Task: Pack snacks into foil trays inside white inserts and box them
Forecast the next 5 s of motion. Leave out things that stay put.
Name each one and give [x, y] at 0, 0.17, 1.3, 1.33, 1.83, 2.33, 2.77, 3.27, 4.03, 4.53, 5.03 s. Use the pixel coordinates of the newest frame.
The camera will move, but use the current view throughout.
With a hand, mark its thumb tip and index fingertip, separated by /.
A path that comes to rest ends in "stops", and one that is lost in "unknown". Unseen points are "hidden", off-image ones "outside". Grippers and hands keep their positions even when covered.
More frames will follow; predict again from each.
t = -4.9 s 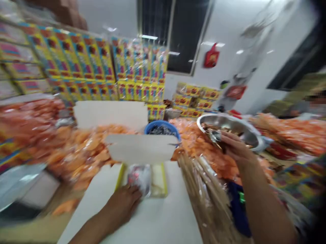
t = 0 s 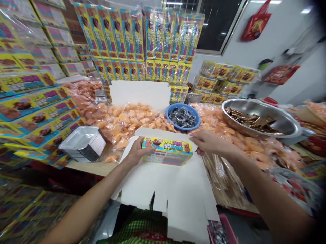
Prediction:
yellow printed snack box: [167, 150] [167, 150] [166, 149] [166, 149] [168, 151] [177, 152] [175, 152] [176, 151] [178, 149] [175, 151] [176, 153]
left hand: [155, 147]/[151, 143] [156, 147]/[152, 142] [147, 141]/[149, 141] [148, 141]/[151, 139] [165, 151]/[169, 146] [176, 152]/[179, 147] [177, 152]/[179, 148] [177, 153]/[179, 151] [184, 151]/[181, 147] [181, 151]/[179, 146] [167, 158]/[172, 147]
right hand: [190, 139]/[194, 147] [190, 140]/[194, 147] [188, 151]/[184, 142] [188, 151]/[184, 142] [185, 152]/[176, 142] [266, 194]/[260, 193] [262, 194]/[269, 202] [189, 156]/[189, 145] [195, 162]/[199, 148] [260, 188]/[260, 192] [257, 200]/[259, 208]

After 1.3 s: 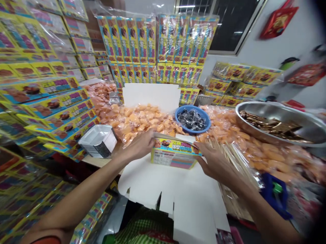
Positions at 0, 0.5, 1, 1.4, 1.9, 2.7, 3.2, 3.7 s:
yellow printed snack box: [174, 151] [177, 153] [186, 155] [184, 155] [185, 153] [187, 152] [184, 153] [185, 156]
left hand: [157, 142]/[160, 140] [174, 153]/[178, 148] [185, 155]/[188, 149] [186, 155]/[188, 151] [186, 155]/[188, 153] [193, 154]/[190, 150] [190, 154]/[188, 149] [176, 160]/[180, 149]
right hand: [197, 154]/[193, 145] [194, 156]/[185, 145] [289, 210]/[281, 208] [282, 209]/[291, 220] [199, 160]/[198, 149] [205, 167]/[209, 153] [281, 203]/[280, 207] [277, 216]/[279, 225]

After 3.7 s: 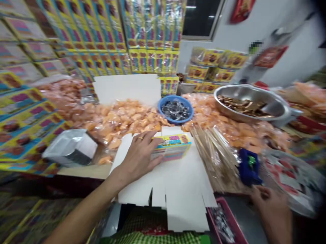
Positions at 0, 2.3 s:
yellow printed snack box: [169, 147] outside
left hand: [160, 154]/[163, 141] [117, 160]/[114, 160]
right hand: [250, 181]/[252, 188] [172, 171]/[168, 163]

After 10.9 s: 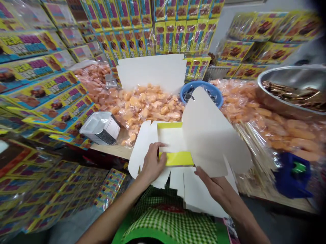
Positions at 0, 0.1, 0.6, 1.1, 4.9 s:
yellow printed snack box: [186, 144] [184, 144] [195, 144] [209, 124] [179, 146]
left hand: [162, 155]/[164, 150] [160, 158]/[163, 142] [175, 170]/[171, 161] [188, 181]/[175, 161] unknown
right hand: [200, 171]/[195, 174] [193, 186]/[196, 197] [177, 175]/[167, 170] [198, 173]/[186, 160] [281, 138]/[283, 140]

